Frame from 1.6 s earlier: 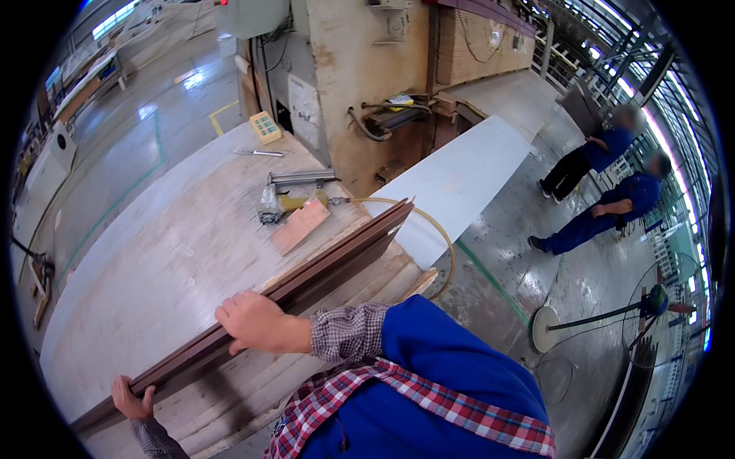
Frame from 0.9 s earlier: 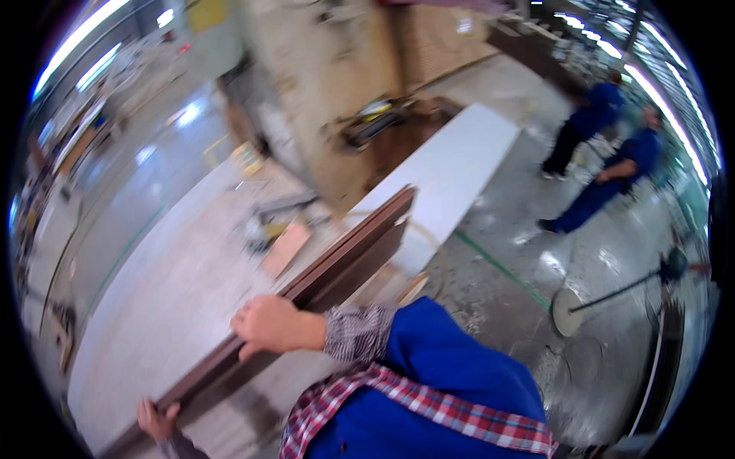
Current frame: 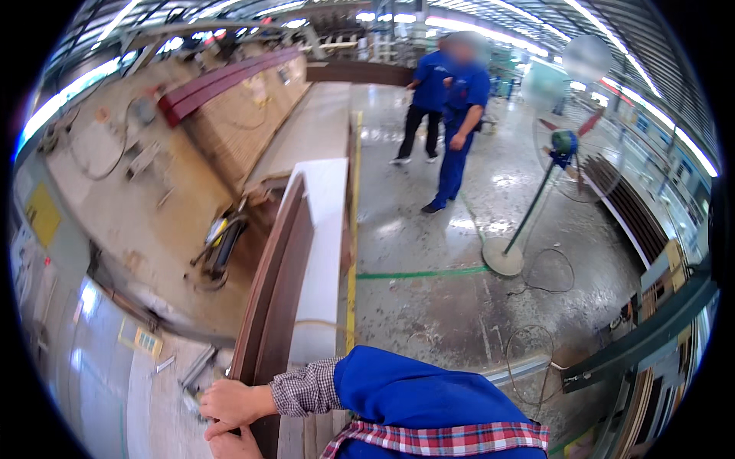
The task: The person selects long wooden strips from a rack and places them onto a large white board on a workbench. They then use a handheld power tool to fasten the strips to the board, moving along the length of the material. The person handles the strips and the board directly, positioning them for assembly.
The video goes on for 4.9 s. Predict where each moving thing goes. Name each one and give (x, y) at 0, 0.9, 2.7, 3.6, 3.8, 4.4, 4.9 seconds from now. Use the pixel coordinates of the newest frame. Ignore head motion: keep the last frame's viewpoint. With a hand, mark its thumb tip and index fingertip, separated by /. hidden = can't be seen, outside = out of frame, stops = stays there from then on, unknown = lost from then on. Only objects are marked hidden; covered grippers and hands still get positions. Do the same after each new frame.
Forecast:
long dark brown wooden plank: (262, 344) (225, 381) (214, 304) (168, 377) (230, 383) (191, 426) (193, 314)
right hand: (216, 439)/(219, 414) outside/(226, 433) (228, 390)/(219, 362) (204, 378)/(215, 364) (207, 351)/(218, 343) (216, 348)/(216, 338) (197, 338)/(210, 324)

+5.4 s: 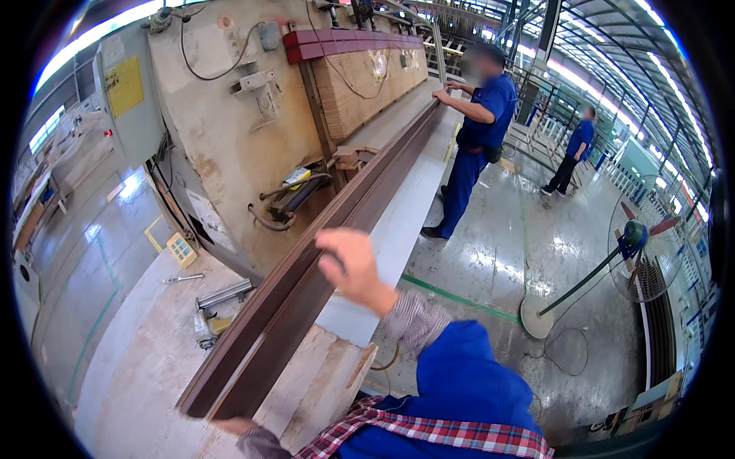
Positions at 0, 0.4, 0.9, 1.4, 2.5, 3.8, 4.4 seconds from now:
long dark brown wooden plank: (356, 212) (389, 177) (389, 177) hidden hidden hidden hidden
left hand: (206, 414)/(205, 402) (271, 343)/(282, 344) (258, 427)/(265, 406) outside unknown
right hand: (324, 263)/(326, 246) (324, 329)/(322, 301) (297, 449)/(261, 431) outside unknown

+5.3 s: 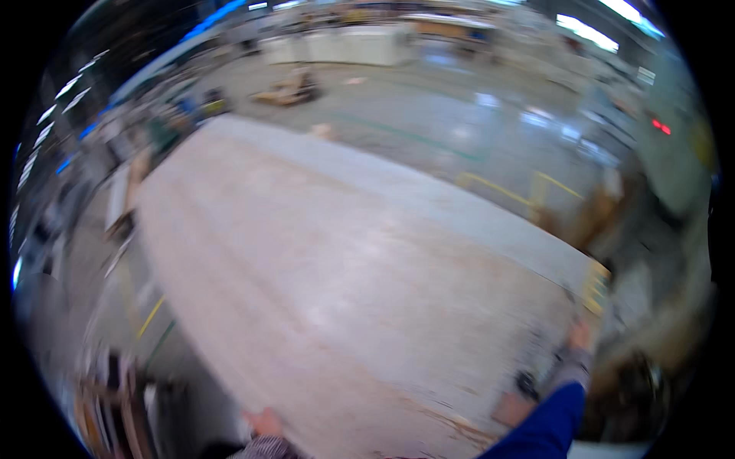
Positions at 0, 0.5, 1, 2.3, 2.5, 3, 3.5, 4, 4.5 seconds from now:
left hand: (268, 409)/(246, 406) (292, 392)/(263, 393) (262, 443)/(267, 439) outside outside unknown
right hand: (573, 327)/(575, 321) (537, 334)/(539, 329) (183, 396)/(190, 398) (101, 444)/(97, 439) (105, 451)/(100, 444) unknown

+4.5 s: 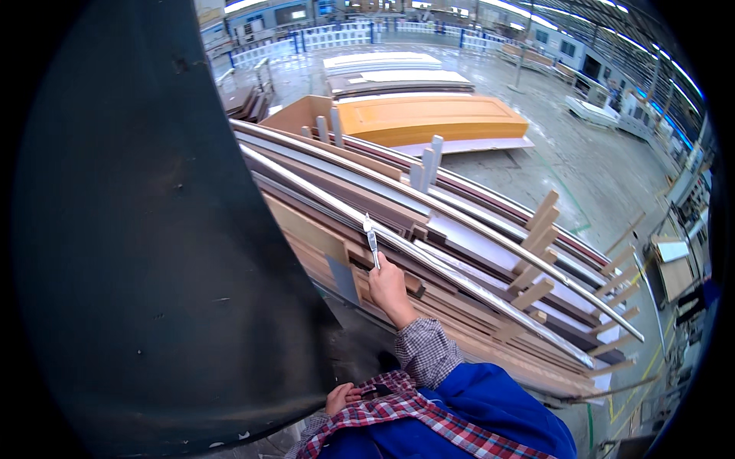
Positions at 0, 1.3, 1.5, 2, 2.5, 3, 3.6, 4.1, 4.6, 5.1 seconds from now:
silver utility knife: (372, 242) (341, 223) (382, 221) (427, 257) (340, 209) (306, 187) (276, 175) (266, 199) (422, 232) (632, 331)
left hand: (347, 384)/(352, 384) (395, 337)/(399, 343) (397, 339)/(402, 344) (396, 356)/(401, 360) (361, 356)/(366, 358) (345, 347)/(351, 349) (343, 356)/(348, 358) (349, 351)/(354, 353) (364, 363)/(366, 369) (399, 360)/(397, 361)
right hand: (376, 267)/(378, 253) (372, 255)/(365, 231) (409, 259)/(405, 235) (425, 295)/(434, 274) (339, 242)/(349, 226) (304, 209)/(310, 203) (277, 187)/(277, 190) (295, 230)/(282, 196) (448, 293)/(445, 256) (626, 344)/(628, 340)

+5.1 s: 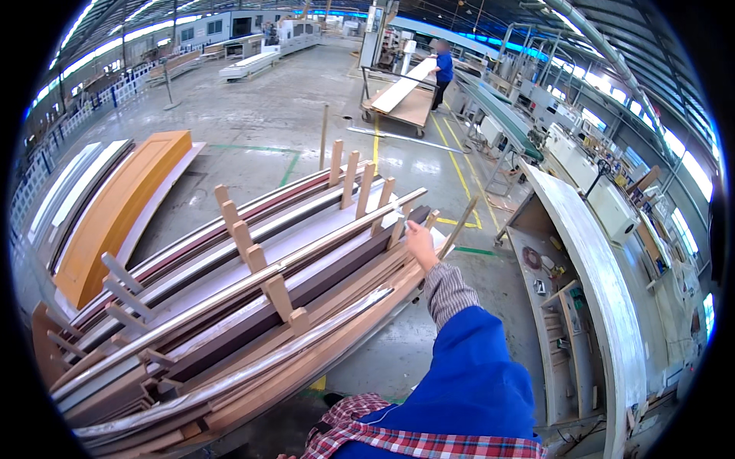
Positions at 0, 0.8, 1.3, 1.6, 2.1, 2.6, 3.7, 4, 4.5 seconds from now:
silver utility knife: (401, 215) (415, 203) (399, 216) (396, 224) (392, 231) (379, 222) (435, 210) (453, 205) (436, 223)
long thin silver trim strip: (224, 295) (224, 295) (224, 295) (224, 295) (224, 295) (224, 295) (252, 301) (259, 305) (279, 298)
left hand: (281, 447)/(283, 445) (283, 407)/(287, 407) (280, 417)/(285, 417) (276, 430)/(282, 430) (275, 443)/(282, 444) (195, 317)/(210, 339) (154, 321)/(173, 321) (155, 326)/(177, 322) (185, 311)/(202, 313)
right hand: (407, 230)/(405, 223) (425, 214)/(423, 209) (410, 227)/(407, 222) (405, 235)/(403, 232) (401, 242)/(399, 238) (390, 235)/(388, 228) (443, 230)/(444, 220) (463, 222)/(464, 214) (448, 238)/(446, 232)

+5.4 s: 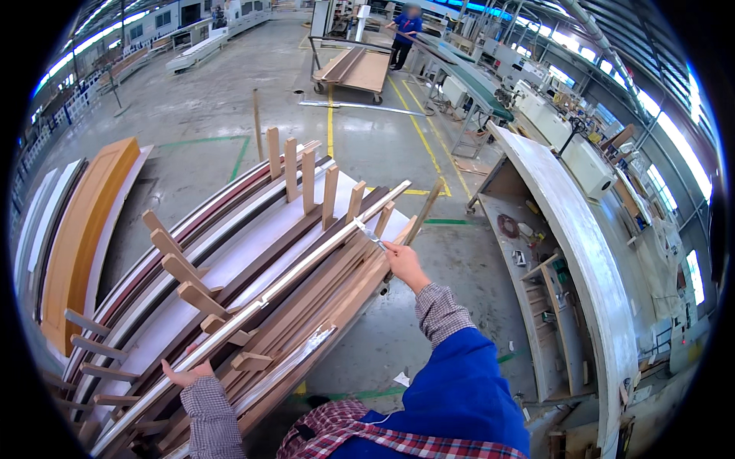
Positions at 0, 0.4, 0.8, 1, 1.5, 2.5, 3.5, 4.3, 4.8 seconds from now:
silver utility knife: (371, 235) (381, 237) (384, 231) (373, 240) (317, 282) (208, 378) (138, 434) hidden hidden
long thin silver trim strip: (235, 324) (243, 325) (236, 333) (236, 332) (223, 340) (164, 370) stops
left hand: (160, 357)/(180, 354) (162, 359)/(180, 358) (169, 361)/(187, 357) (171, 360)/(194, 358) (154, 383)/(194, 376) outside outside unknown
right hand: (387, 251)/(384, 241) (395, 251)/(392, 242) (399, 247)/(396, 237) (390, 258)/(386, 247) (345, 300)/(338, 287) (234, 398)/(228, 381) (161, 445)/(153, 434) unknown

